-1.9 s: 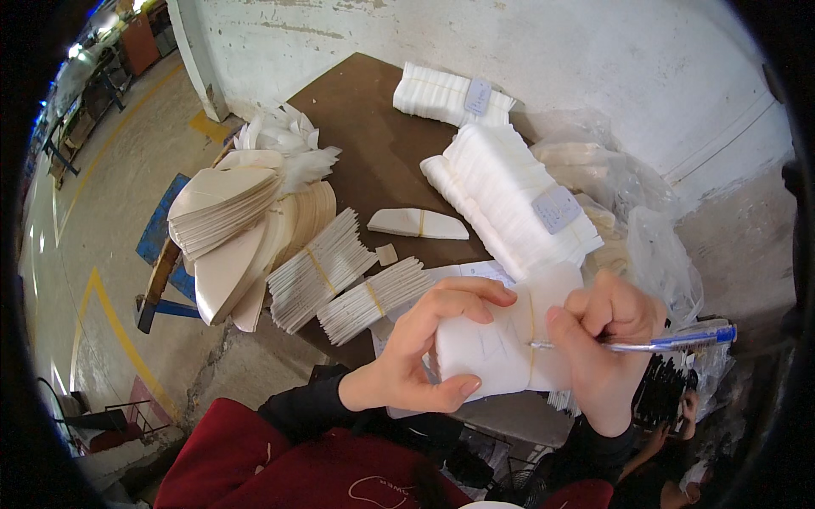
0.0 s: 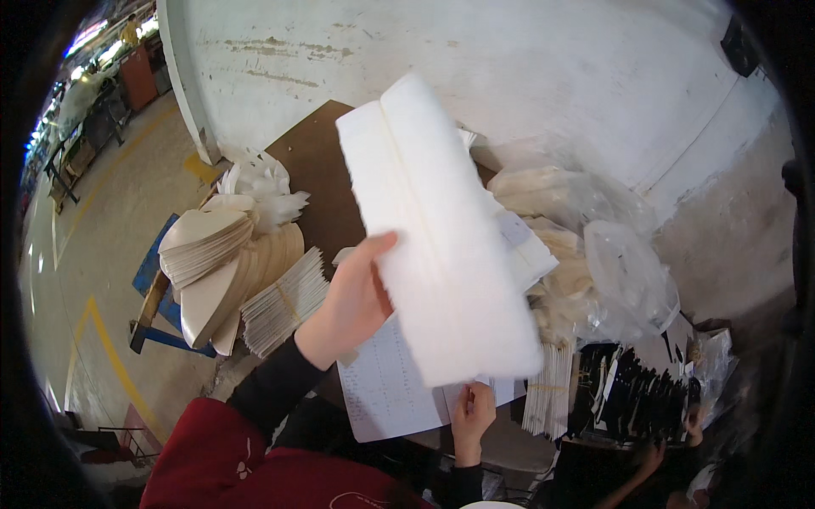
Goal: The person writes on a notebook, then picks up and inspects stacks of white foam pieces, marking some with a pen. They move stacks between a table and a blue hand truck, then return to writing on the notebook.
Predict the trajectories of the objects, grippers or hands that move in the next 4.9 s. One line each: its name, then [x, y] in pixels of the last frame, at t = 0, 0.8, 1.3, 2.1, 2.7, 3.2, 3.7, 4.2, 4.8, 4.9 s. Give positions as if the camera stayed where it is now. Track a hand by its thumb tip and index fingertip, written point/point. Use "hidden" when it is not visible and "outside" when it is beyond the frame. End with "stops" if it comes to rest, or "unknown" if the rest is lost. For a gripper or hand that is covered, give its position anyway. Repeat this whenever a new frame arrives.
blue ballpoint pen: [469, 396] [489, 372] [489, 372] [489, 372] hidden hidden hidden hidden hidden hidden
white foam stack with rubber band: [439, 232] [358, 282] [404, 314] [403, 309] [335, 262] [370, 242] [409, 220] [419, 233] [416, 212] [397, 211]
large white foam stack with tag: [522, 248] [522, 248] [467, 234] [470, 247] [402, 295] [379, 268] [462, 208] [466, 215] [444, 223] [420, 227]
long white foam stack: [406, 224] [406, 224] [406, 224] [406, 224] [406, 224] [406, 224] [460, 319] [457, 326] [405, 342] [393, 352]
left hand: [390, 234]/[412, 233] [300, 272]/[337, 268] [385, 320]/[388, 309] [396, 315]/[388, 300] [376, 307]/[375, 289] [338, 286]/[364, 277] [419, 221]/[435, 223] [426, 235]/[433, 236] [434, 229]/[439, 221] [422, 227]/[429, 219]
right hand: [467, 387]/[471, 381] [481, 360]/[518, 344] [532, 250]/[541, 240] [554, 299]/[545, 280] [519, 319]/[513, 300] [505, 280]/[519, 276] [494, 307]/[499, 298] [498, 315]/[490, 302] [510, 311]/[493, 293] [507, 311]/[490, 291]

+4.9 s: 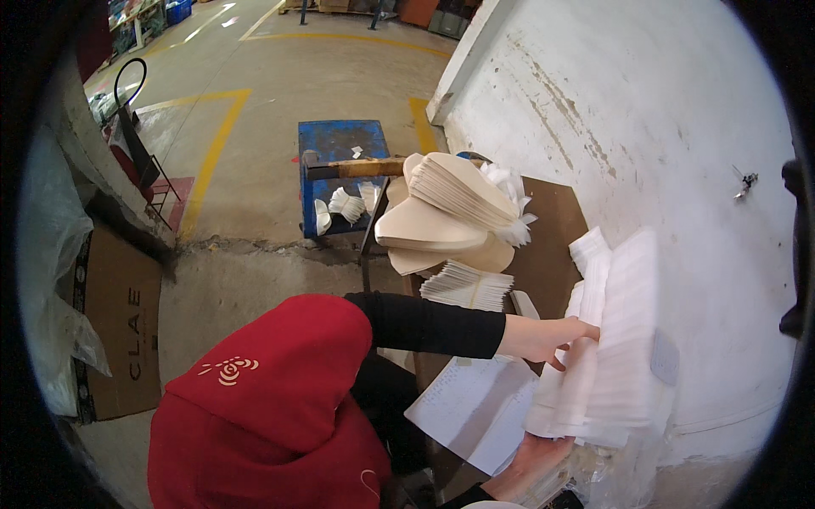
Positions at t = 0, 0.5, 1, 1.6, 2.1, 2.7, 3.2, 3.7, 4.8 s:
white foam stack with rubber band: [588, 316] [562, 261] [409, 127] [234, 73] [230, 81] hidden hidden hidden [322, 153]
large white foam stack with tag: [630, 341] [632, 276] [497, 79] [272, 13] [246, 34] hidden hidden hidden [309, 182]
long white foam stack: [553, 388] [538, 360] [455, 239] [306, 136] [331, 117] [339, 160] [347, 191] [337, 200] [310, 187]
left hand: [601, 338]/[591, 336] [568, 300]/[580, 287] [414, 113]/[429, 124] [236, 50]/[259, 58] [214, 65]/[225, 71] unknown
right hand: [577, 425]/[574, 406] [585, 390]/[578, 361] [526, 251]/[504, 228] [359, 103]/[339, 106] [351, 91]/[351, 105] [349, 142]/[358, 145] [368, 174]/[378, 174] [362, 190]/[366, 183] [325, 181]/[335, 181]

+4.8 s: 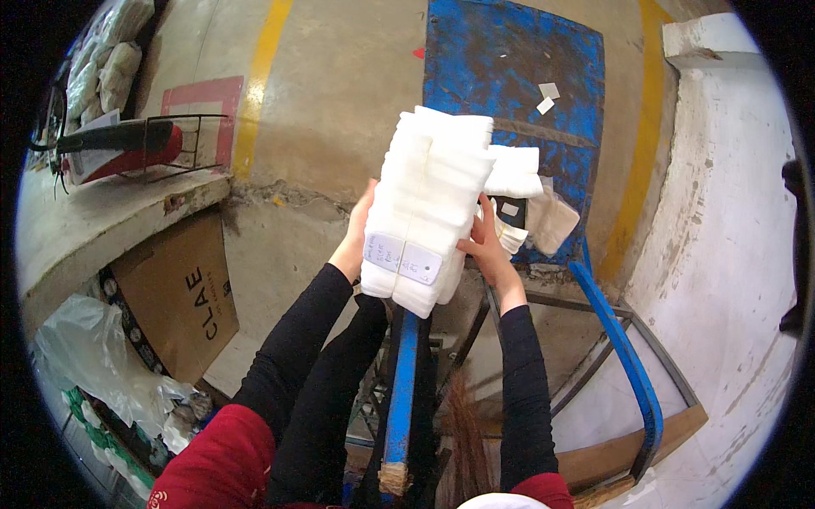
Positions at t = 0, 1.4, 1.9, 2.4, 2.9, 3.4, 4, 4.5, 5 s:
white foam stack with rubber band: [466, 132] [475, 162] [475, 146] [477, 160] [417, 167] stops
large white foam stack with tag: [423, 210] [328, 241] [333, 244] [346, 230] [447, 181] [531, 176] [490, 186] [484, 162] [488, 158]
left hand: [372, 180]/[404, 182] [294, 242]/[323, 240] [302, 247]/[329, 243] [311, 233]/[343, 229] [425, 183]/[411, 142] [463, 177]/[449, 151] [440, 199]/[426, 166] [427, 172]/[420, 165] [433, 168]/[424, 162]
right hand: [454, 241]/[479, 192] [488, 172]/[494, 130] [492, 180]/[468, 126] [495, 197]/[469, 148] [531, 185]/[525, 150] [538, 200]/[543, 180] [520, 190]/[490, 161] [488, 153]/[484, 120] [548, 157]/[556, 148]

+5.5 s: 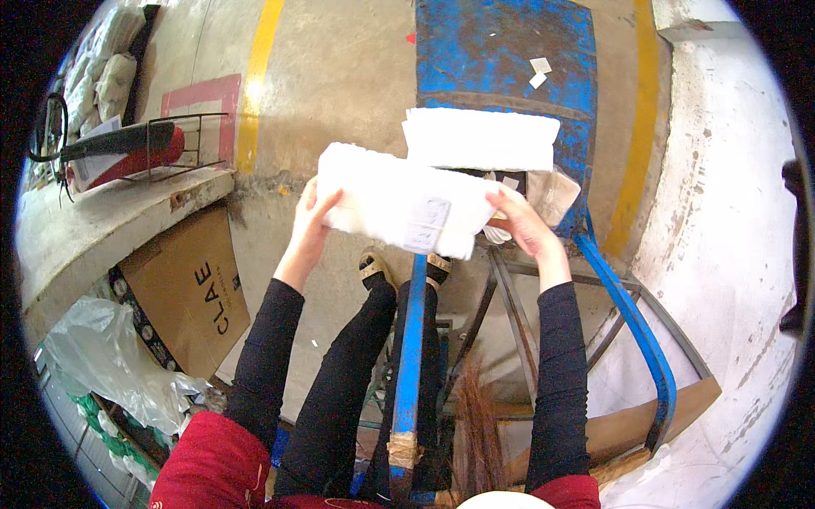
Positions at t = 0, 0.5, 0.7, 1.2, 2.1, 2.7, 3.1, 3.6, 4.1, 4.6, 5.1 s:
large white foam stack with tag: [405, 201] [450, 150] [492, 148] [485, 141] stops
left hand: [336, 188]/[331, 172] [466, 134]/[473, 80] [487, 115]/[495, 63] [436, 161]/[408, 137] [368, 324]/[363, 313] [333, 390]/[336, 381] [311, 390]/[313, 379] [289, 371]/[292, 358] [232, 324]/[239, 315] [312, 331]/[313, 310] [392, 399]/[371, 369]
right hand: [480, 198]/[476, 187] [408, 193]/[423, 157] [459, 174]/[462, 159] [479, 160]/[472, 153] [498, 262]/[504, 253] [475, 374]/[486, 346] [546, 467]/[583, 458] [496, 488]/[532, 499] [457, 490]/[489, 504] [525, 505]/[535, 505] [630, 449]/[631, 441]

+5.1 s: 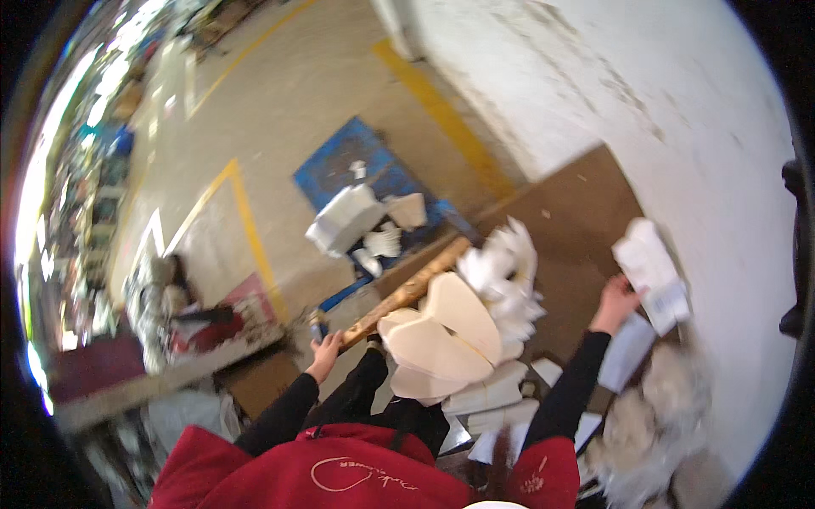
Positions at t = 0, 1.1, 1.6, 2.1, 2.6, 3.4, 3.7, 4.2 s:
small white foam stack with tag: [651, 274] [470, 177] [392, 189] [392, 194] [383, 192] stops
left hand: [340, 335]/[338, 336] [371, 364]/[372, 350] [366, 382]/[365, 364] [360, 391]/[363, 376] [360, 390]/[359, 373] [355, 348]/[357, 337] [356, 351]/[353, 335] [347, 353]/[347, 336]
right hand: [646, 284]/[636, 278] [518, 190]/[519, 185] [411, 185]/[424, 180] [414, 197]/[417, 186] [406, 223]/[408, 216] [317, 362]/[314, 349] [422, 428]/[430, 421] [542, 284]/[546, 281]

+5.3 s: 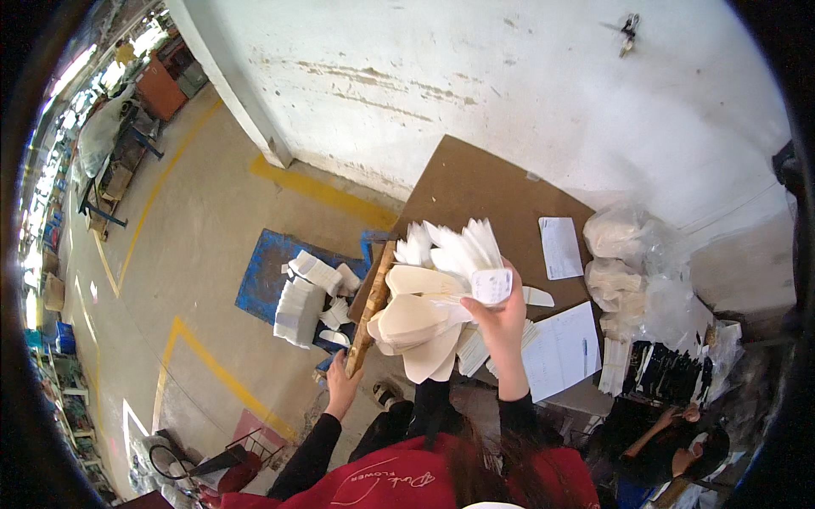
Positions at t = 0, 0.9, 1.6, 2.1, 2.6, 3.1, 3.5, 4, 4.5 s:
tagged bundle of thin white pieces: [474, 271] [264, 418] [285, 435] [308, 433] [325, 421] [335, 439] [324, 429] [488, 333] [483, 317]
left hand: [367, 375]/[352, 357] [312, 469]/[284, 398] [331, 462]/[298, 417] [269, 414]/[313, 392] [295, 441]/[326, 406] [319, 431]/[341, 425] [331, 429]/[335, 416] [478, 358]/[480, 326] [531, 379]/[536, 369]
right hand: [468, 298]/[498, 262] [315, 489]/[303, 428] [311, 465]/[310, 435] [323, 468]/[320, 421] [358, 436]/[357, 401] [368, 444]/[368, 440] [464, 412]/[467, 399] [579, 367]/[589, 360] [579, 375]/[586, 371]

